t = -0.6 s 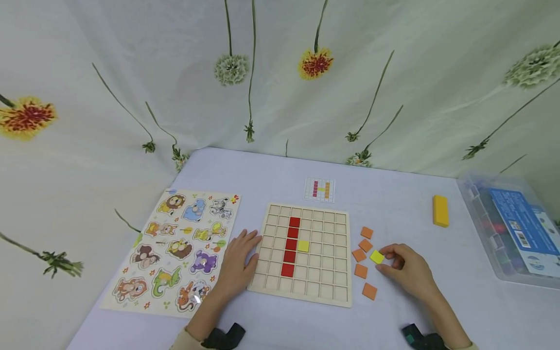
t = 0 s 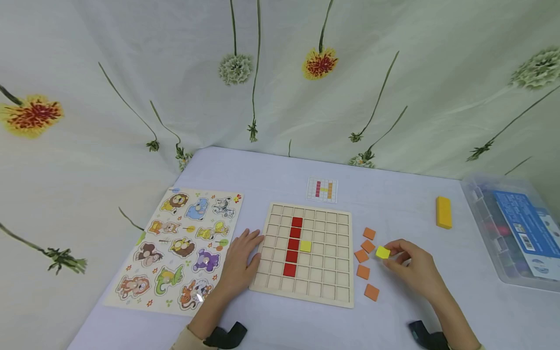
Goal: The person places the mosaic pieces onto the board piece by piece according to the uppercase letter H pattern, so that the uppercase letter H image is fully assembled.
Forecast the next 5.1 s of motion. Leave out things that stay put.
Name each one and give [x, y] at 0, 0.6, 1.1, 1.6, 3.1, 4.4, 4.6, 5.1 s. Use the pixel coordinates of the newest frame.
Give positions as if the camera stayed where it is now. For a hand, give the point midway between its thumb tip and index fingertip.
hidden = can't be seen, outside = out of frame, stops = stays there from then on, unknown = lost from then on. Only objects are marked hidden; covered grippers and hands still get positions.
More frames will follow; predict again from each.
yellow square tile: [382, 253] [347, 238] [323, 244] [319, 247] stops
right hand: [371, 254] [337, 240] [314, 246] [309, 250] [370, 223] [362, 235] [364, 234] [363, 227]

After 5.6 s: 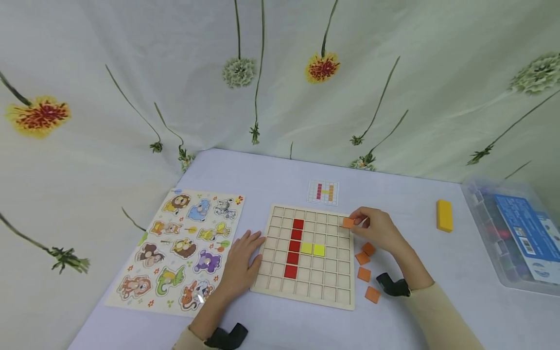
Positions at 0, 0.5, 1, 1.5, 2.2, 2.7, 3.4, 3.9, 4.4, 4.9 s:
orange square tile: [348, 223] [333, 227] stops
right hand: [340, 224] [324, 229] [324, 230] [338, 229] [370, 234] [364, 243] [359, 247] stops

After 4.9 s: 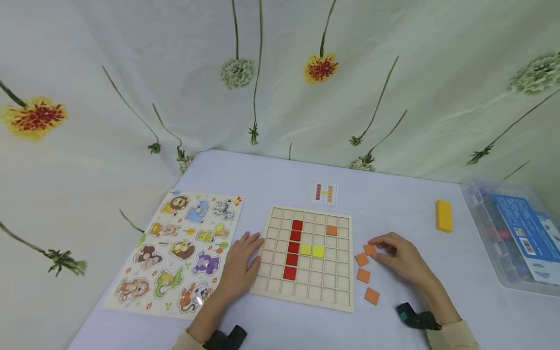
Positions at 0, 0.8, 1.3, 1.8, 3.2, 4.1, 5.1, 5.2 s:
orange square tile: [369, 249] [346, 237] [331, 240] stops
orange square tile: [361, 259] [361, 259] [361, 259] [361, 259] [361, 259] [362, 259] [352, 246] [347, 246]
right hand: [360, 248] [337, 239] [323, 241] [327, 241] [354, 256] [353, 258] [344, 247] [339, 247]

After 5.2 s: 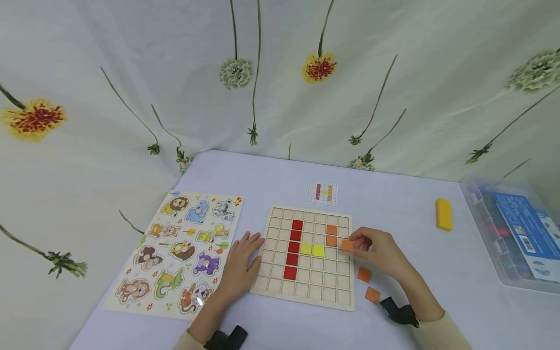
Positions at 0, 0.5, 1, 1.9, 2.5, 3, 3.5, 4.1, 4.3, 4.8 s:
orange square tile: [347, 245] [333, 250] stops
orange square tile: [364, 274] [364, 274] [364, 274] [364, 274] [364, 274] [364, 274] [369, 267] [363, 259] [352, 257] [332, 262]
right hand: [339, 247] [324, 252] [324, 255] [353, 268] [351, 275] [353, 275] [357, 267] [353, 260] [342, 258] [322, 264]

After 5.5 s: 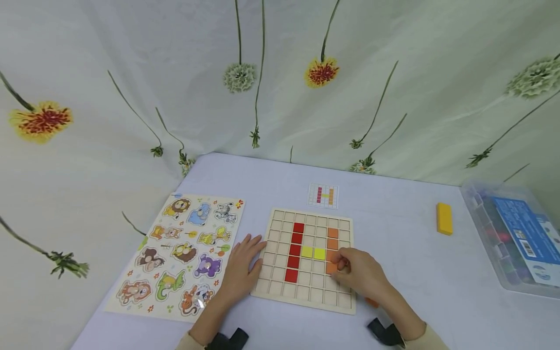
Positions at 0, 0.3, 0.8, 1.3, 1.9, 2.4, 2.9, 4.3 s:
orange square tile: [372, 302] [372, 302] [372, 302] [372, 302] [372, 302] [374, 295] [377, 288] [334, 280]
right hand: [323, 271] [335, 266] [369, 280] [363, 296] [363, 298] [364, 298] [366, 290] [324, 281]

